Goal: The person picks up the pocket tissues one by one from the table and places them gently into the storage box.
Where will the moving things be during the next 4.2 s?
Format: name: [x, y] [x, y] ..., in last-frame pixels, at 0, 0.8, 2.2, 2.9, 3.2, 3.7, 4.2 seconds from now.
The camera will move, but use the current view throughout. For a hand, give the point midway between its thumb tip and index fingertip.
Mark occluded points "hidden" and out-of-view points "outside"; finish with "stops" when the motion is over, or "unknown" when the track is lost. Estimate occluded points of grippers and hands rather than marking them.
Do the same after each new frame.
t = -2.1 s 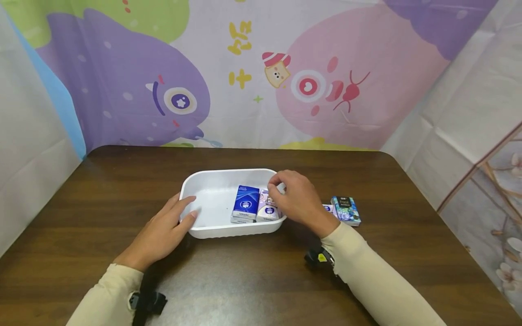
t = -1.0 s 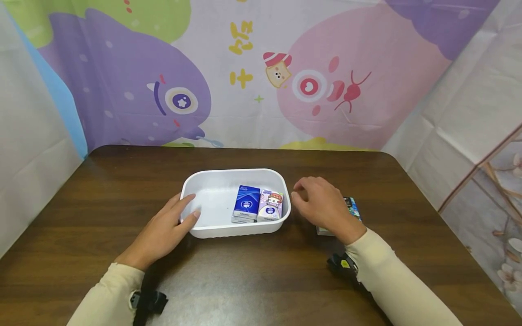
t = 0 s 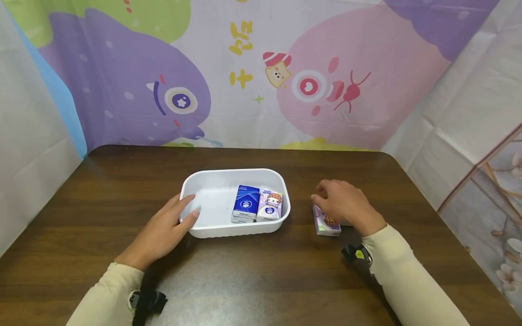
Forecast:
dark floral pocket tissue pack: [348, 211] [348, 211] [345, 212] [340, 204] [338, 198] [334, 192] [331, 187]
right hand: [310, 192] [328, 192] [332, 193] [331, 188] [330, 184] [328, 180] [326, 177]

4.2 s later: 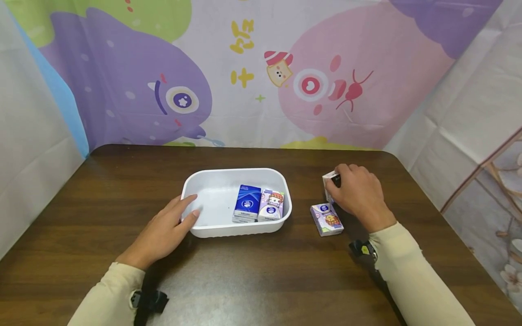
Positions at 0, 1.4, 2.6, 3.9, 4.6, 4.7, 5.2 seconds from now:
dark floral pocket tissue pack: [333, 187] [311, 177] [282, 172] [260, 171] [258, 173] stops
right hand: [328, 176] [307, 167] [278, 162] [254, 170] [253, 173] [253, 173] [251, 178]

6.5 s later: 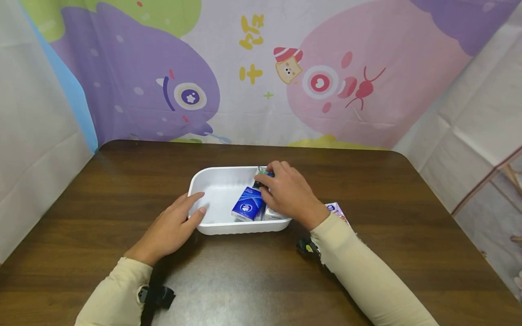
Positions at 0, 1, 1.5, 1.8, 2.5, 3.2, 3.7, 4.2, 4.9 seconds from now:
right hand: [255, 182] [251, 189] [251, 191] [252, 190] [255, 188] [257, 187] [260, 188] [263, 188] [277, 187]

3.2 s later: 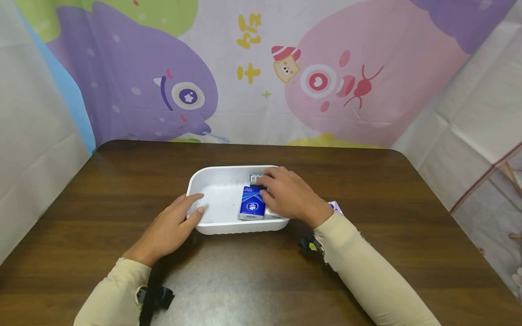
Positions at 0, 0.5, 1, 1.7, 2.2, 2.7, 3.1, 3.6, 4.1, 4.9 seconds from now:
lilac cartoon pocket tissue pack: [335, 208] [335, 208] [335, 208] [335, 208] [335, 208] [335, 208] [335, 208] [335, 208] [335, 208] [333, 221]
right hand: [256, 187] [258, 188] [262, 187] [275, 187] [285, 184] [293, 183] [301, 188] [309, 194] [316, 199] [318, 204]

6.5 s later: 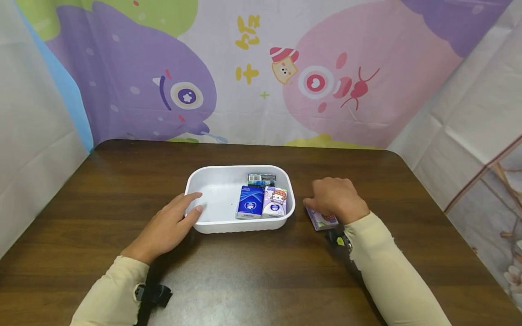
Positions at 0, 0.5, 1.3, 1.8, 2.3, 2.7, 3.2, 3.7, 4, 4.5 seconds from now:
lilac cartoon pocket tissue pack: [321, 215] [316, 210] [310, 203] [307, 197] [305, 194] [305, 187] [305, 181] [304, 178] [305, 174] [302, 173]
right hand: [308, 200] [303, 191] [298, 185] [298, 181] [299, 180] [302, 176] [305, 170] [304, 168] [305, 164] [303, 163]

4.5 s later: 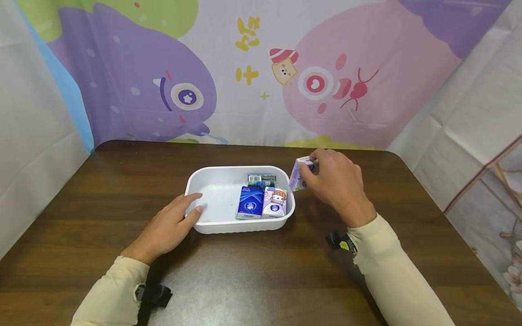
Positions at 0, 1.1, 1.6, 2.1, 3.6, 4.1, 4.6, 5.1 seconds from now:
lilac cartoon pocket tissue pack: [302, 173] [277, 184] [270, 186] [260, 193] [241, 201] [237, 202] [234, 202] [217, 205]
right hand: [302, 163] [282, 170] [277, 173] [268, 176] [251, 187] [249, 189] [248, 194] [248, 195]

